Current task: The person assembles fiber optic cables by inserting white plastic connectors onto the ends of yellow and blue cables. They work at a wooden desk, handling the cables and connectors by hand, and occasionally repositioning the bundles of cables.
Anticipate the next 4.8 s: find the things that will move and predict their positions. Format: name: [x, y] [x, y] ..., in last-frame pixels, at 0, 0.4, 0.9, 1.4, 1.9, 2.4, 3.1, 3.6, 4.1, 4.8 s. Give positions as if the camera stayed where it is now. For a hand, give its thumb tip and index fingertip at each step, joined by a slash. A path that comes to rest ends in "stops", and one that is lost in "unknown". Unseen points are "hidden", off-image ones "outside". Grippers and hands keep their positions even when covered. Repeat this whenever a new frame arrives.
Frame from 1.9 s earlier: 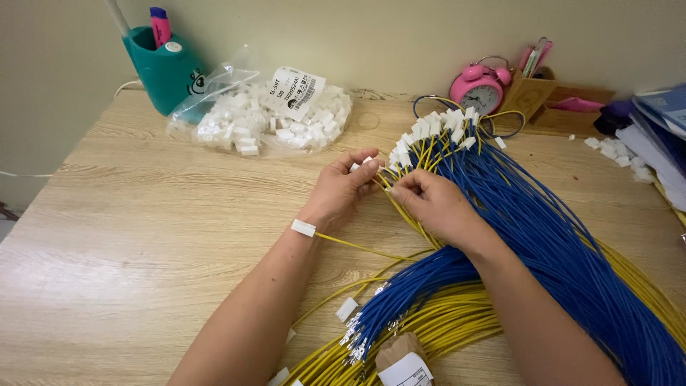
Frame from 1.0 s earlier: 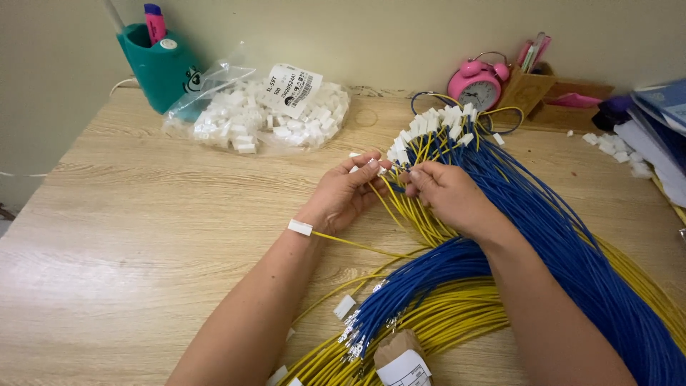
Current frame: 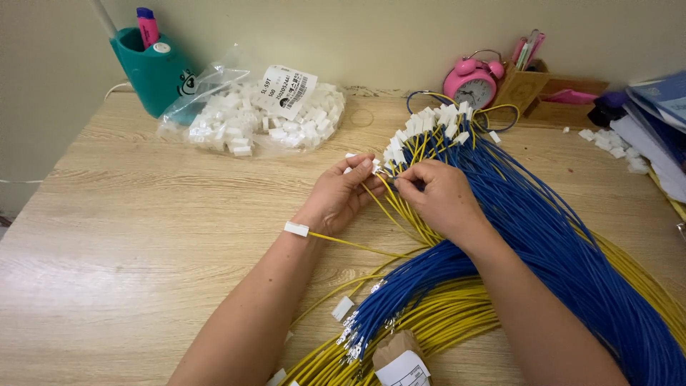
yellow cable with white connector: [381, 207] [380, 207] [379, 209] [379, 209] [379, 209] [380, 211] [380, 212] [380, 213] [378, 210] [394, 194]
left hand: [369, 162]/[371, 157] [372, 163]/[370, 155] [371, 164]/[373, 158] [370, 163]/[373, 159] [370, 162]/[373, 159] [377, 164]/[376, 158] [377, 164]/[377, 159] [385, 165]/[381, 160] [375, 163]/[369, 153] [369, 160]/[372, 155]
right hand: [399, 181]/[399, 186] [399, 183]/[400, 188] [401, 184]/[399, 190] [403, 181]/[401, 187] [403, 178]/[402, 188] [401, 181]/[403, 188] [398, 178]/[399, 181] [400, 177]/[400, 176] [392, 209]/[392, 208] [401, 266]/[409, 272]

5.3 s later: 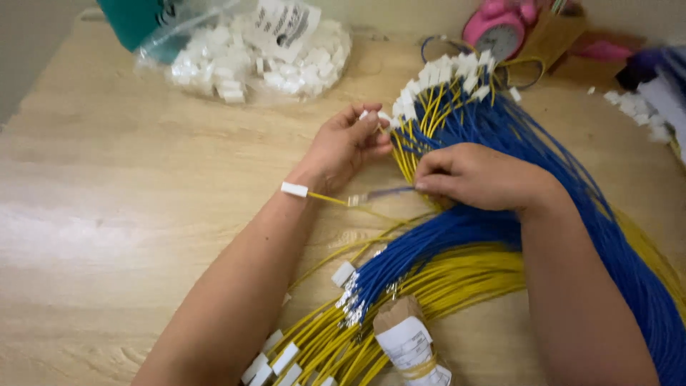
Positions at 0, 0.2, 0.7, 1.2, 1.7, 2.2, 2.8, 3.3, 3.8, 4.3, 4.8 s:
blue cable with metal terminal: [402, 190] [409, 152] [412, 126] [413, 123] [415, 124] [414, 127] [409, 128] [407, 129] [403, 134] hidden hidden
right hand: [417, 185]/[430, 199] [429, 153]/[424, 160] [427, 129]/[422, 143] [427, 121]/[419, 128] [428, 121]/[423, 124] [423, 123]/[422, 125] [413, 134]/[416, 136] [414, 133]/[416, 136] [407, 134]/[412, 139] [365, 216]/[364, 209] [386, 218]/[373, 222]

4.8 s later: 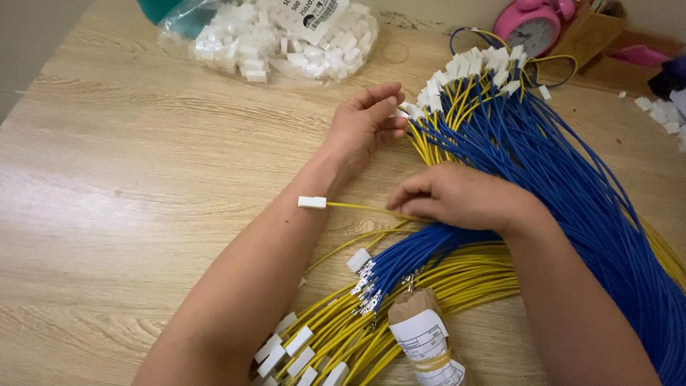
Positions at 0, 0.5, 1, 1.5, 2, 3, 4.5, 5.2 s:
yellow cable with white connector: [376, 241] [381, 212] [413, 142] [423, 125] [417, 127] [408, 126] [418, 132] [420, 134]
blue cable with metal terminal: hidden hidden hidden hidden hidden [417, 199] [440, 116] [441, 119]
left hand: [396, 101]/[397, 88] [388, 91]/[389, 79] [382, 83]/[387, 80] [395, 90]/[400, 93] [400, 92]/[402, 92] [391, 96]/[393, 80] [396, 101]/[400, 88] [398, 103]/[404, 89]
right hand: [405, 207]/[392, 210] [402, 204]/[408, 200] [420, 148]/[420, 151] [430, 141]/[434, 144] [431, 145]/[430, 143] [429, 191]/[432, 198] [448, 119]/[448, 122] [449, 120]/[449, 125]

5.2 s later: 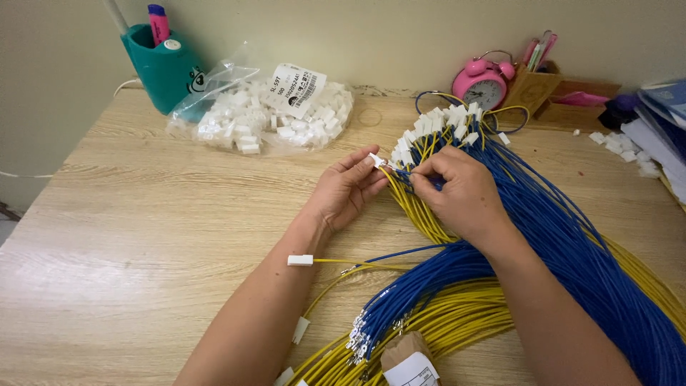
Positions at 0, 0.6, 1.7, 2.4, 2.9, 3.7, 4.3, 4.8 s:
yellow cable with white connector: [347, 262] [347, 262] [347, 262] [347, 262] [348, 255] [378, 169] [381, 172] [387, 174]
blue cable with metal terminal: [400, 253] [400, 253] [400, 253] [379, 218] [379, 246] [404, 178] [408, 163] [402, 161]
left hand: [373, 161]/[378, 148] [374, 160]/[377, 148] [384, 164]/[383, 150] [368, 153]/[369, 141] [361, 148]/[359, 133] [350, 140]/[349, 138] [353, 145]/[352, 134] [365, 151]/[362, 135]
right hand: [415, 173]/[416, 177] [416, 169]/[415, 179] [407, 174]/[407, 175] [393, 218]/[390, 222] [369, 262]/[376, 259] [400, 190]/[409, 192] [420, 162]/[414, 167] [414, 164]/[413, 166]

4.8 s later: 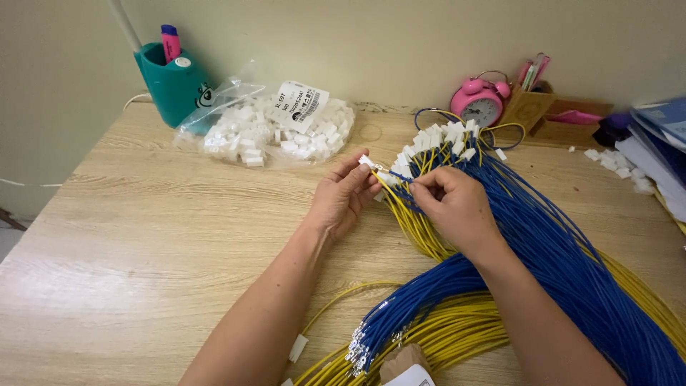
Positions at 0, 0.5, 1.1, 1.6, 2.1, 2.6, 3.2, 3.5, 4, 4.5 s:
yellow cable with white connector: [389, 191] [391, 190] [402, 194] [404, 194] [406, 197] [405, 193] hidden hidden hidden hidden
yellow cable with white connector: [331, 302] [331, 302] [331, 302] [331, 302] [331, 302] [331, 302] [335, 309] [365, 216] [381, 190] [380, 208]
left hand: [368, 168]/[366, 152] [367, 168]/[367, 155] [380, 174]/[376, 160] [384, 174]/[379, 164] [389, 179]/[381, 166] [381, 174]/[375, 162] [378, 174]/[374, 169] [360, 163]/[367, 162] [352, 156]/[366, 151] [360, 159]/[359, 150]
right hand: [416, 182]/[415, 184] [411, 187]/[413, 188] [414, 189]/[416, 189] [414, 182]/[414, 185] [411, 185]/[412, 190] [418, 185]/[417, 176] [359, 295]/[370, 290] [387, 233]/[392, 240] [397, 214]/[392, 223] [399, 227]/[397, 220]

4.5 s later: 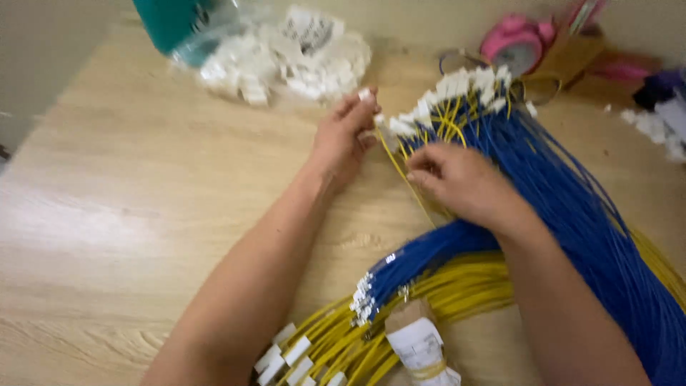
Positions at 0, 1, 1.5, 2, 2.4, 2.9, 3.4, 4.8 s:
yellow cable with white connector: [391, 157] [406, 161] [411, 152] [409, 154] [407, 152] [407, 153] [416, 158] [409, 156]
left hand: [373, 99]/[373, 90] [377, 107]/[379, 100] [390, 112]/[392, 108] [388, 110]/[390, 106] [386, 108]/[389, 106] [388, 109]/[391, 106] [398, 114]/[397, 107] [395, 118]/[390, 107]
right hand: [412, 177]/[410, 170] [439, 139]/[435, 143] [450, 123]/[441, 131] [445, 130]/[444, 137] [442, 132]/[441, 141] [441, 133]/[440, 140] [441, 130]/[438, 135] [399, 234]/[403, 237]

